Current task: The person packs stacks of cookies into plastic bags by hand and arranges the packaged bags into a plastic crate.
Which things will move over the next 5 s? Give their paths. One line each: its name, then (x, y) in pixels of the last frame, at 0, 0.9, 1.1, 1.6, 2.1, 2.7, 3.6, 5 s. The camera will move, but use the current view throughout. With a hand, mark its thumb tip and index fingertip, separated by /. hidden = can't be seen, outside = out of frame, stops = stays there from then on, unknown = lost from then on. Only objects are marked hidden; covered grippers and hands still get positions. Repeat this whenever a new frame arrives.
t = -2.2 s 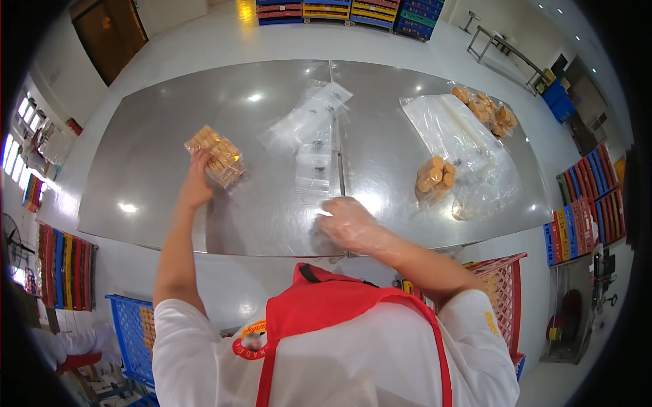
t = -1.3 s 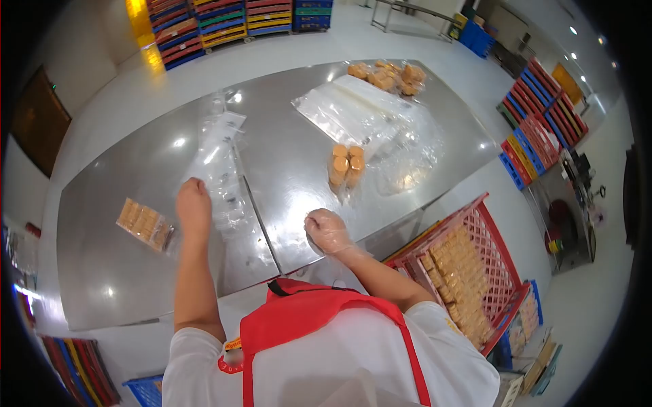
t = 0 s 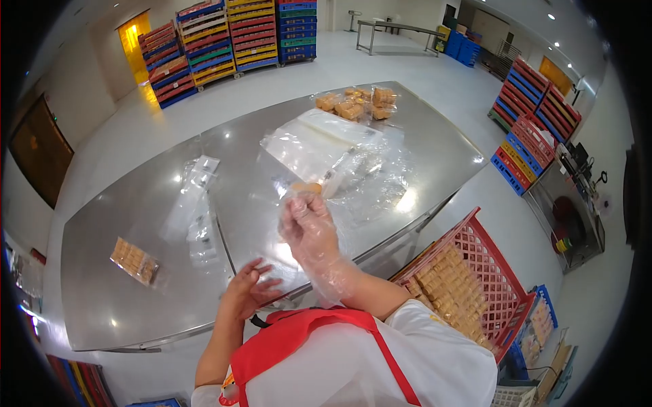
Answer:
long clear plastic bag: (288, 229) (229, 291) (224, 294) (200, 310) (191, 303) (211, 288) (237, 245) (235, 266)
left hand: (258, 273)/(263, 262) (191, 249)/(206, 272) (203, 251)/(215, 273) (240, 285)/(243, 289) (240, 294)/(242, 296) (233, 280)/(229, 278) (264, 267)/(267, 236) (236, 241)/(237, 250)
right hand: (297, 199)/(295, 202) (234, 285)/(238, 284) (235, 280)/(241, 278) (255, 267)/(244, 268) (237, 266)/(229, 268) (248, 270)/(248, 263) (262, 253)/(247, 237) (260, 277)/(250, 241)

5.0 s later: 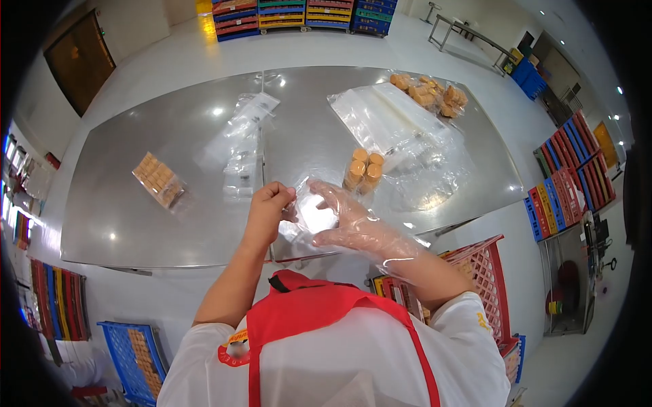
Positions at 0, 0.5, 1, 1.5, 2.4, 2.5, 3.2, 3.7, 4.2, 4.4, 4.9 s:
long clear plastic bag: (309, 216) (306, 221) (312, 182) (315, 170) stops
small pack of two cookie stacks: (372, 173) (372, 173) (372, 173) (377, 171) (363, 229) (365, 229) (355, 201) (340, 257) (329, 273) (326, 275) (321, 277)
left hand: (292, 188)/(290, 197) (286, 202)/(288, 199) (264, 144)/(267, 140) (274, 179)/(269, 176) (343, 251)/(348, 212) (341, 249)/(348, 209) (309, 194)/(342, 185) (338, 239)/(335, 207) (316, 238)/(305, 248) (317, 246)/(304, 253) (303, 252)/(297, 258)
right hand: (312, 233)/(311, 192) (305, 236)/(304, 197) (364, 236)/(360, 225) (372, 194)/(375, 198) (428, 218)/(419, 214) (436, 222)/(429, 206) (371, 240)/(382, 224) (355, 215)/(350, 214) (342, 238)/(339, 247) (337, 243)/(339, 251) (335, 249)/(336, 254)

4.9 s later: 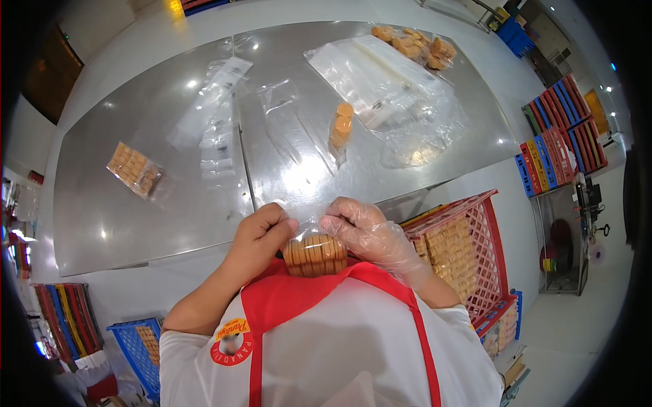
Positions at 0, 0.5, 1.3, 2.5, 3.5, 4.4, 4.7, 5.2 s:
long clear plastic bag: (292, 133) (292, 133) (292, 133) (322, 149) (330, 92) (294, 124) (295, 147) (304, 166)
small pack of two cookie stacks: (315, 254) (308, 250) (318, 224) (430, 165) (365, 133) (266, 132) (261, 132) (291, 147)
left hand: (292, 226)/(285, 234) (283, 233)/(298, 228) (312, 239)/(296, 229) (331, 150)/(335, 146) (369, 184)/(387, 159) (228, 96)/(268, 74) (234, 111)/(275, 93) (310, 198)/(318, 201)
right hand: (327, 221)/(329, 225) (328, 223)/(315, 229) (340, 205)/(317, 190) (422, 174)/(429, 133) (373, 148)/(357, 132) (276, 137)/(267, 95) (265, 133)/(248, 103) (286, 151)/(276, 135)

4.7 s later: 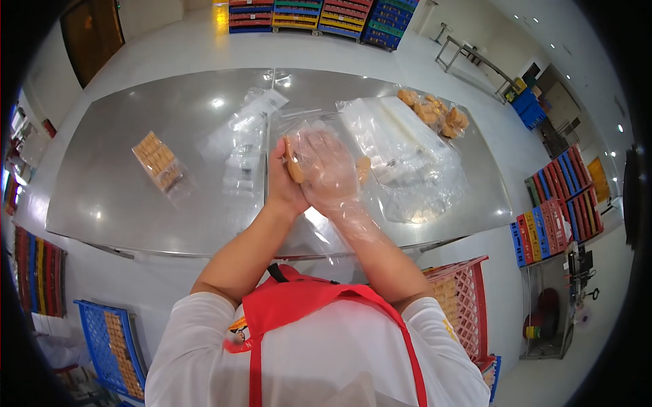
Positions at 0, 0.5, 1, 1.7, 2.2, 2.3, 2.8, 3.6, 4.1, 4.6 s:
long clear plastic bag: (324, 183) (320, 204) (315, 191) (325, 190) stops
small pack of two cookie stacks: (304, 163) (314, 184) (318, 160) stops
small pack of two cookie stacks: (363, 169) (363, 169) (363, 169) (362, 175) (365, 176) (366, 176) (369, 177) (354, 208) (359, 191) (366, 215)
left hand: (279, 139)/(316, 134) (319, 233)/(325, 238) (307, 210)/(307, 216) (318, 219)/(317, 221) outside/(303, 405) outside unknown
right hand: (303, 165)/(299, 137) (307, 187)/(301, 171) (307, 169)/(307, 149) (359, 177)/(381, 171) (376, 196)/(375, 194) (378, 199)/(377, 199) (387, 196)/(386, 197) (392, 148)/(395, 148) (411, 172)/(376, 157) (368, 194)/(334, 201)

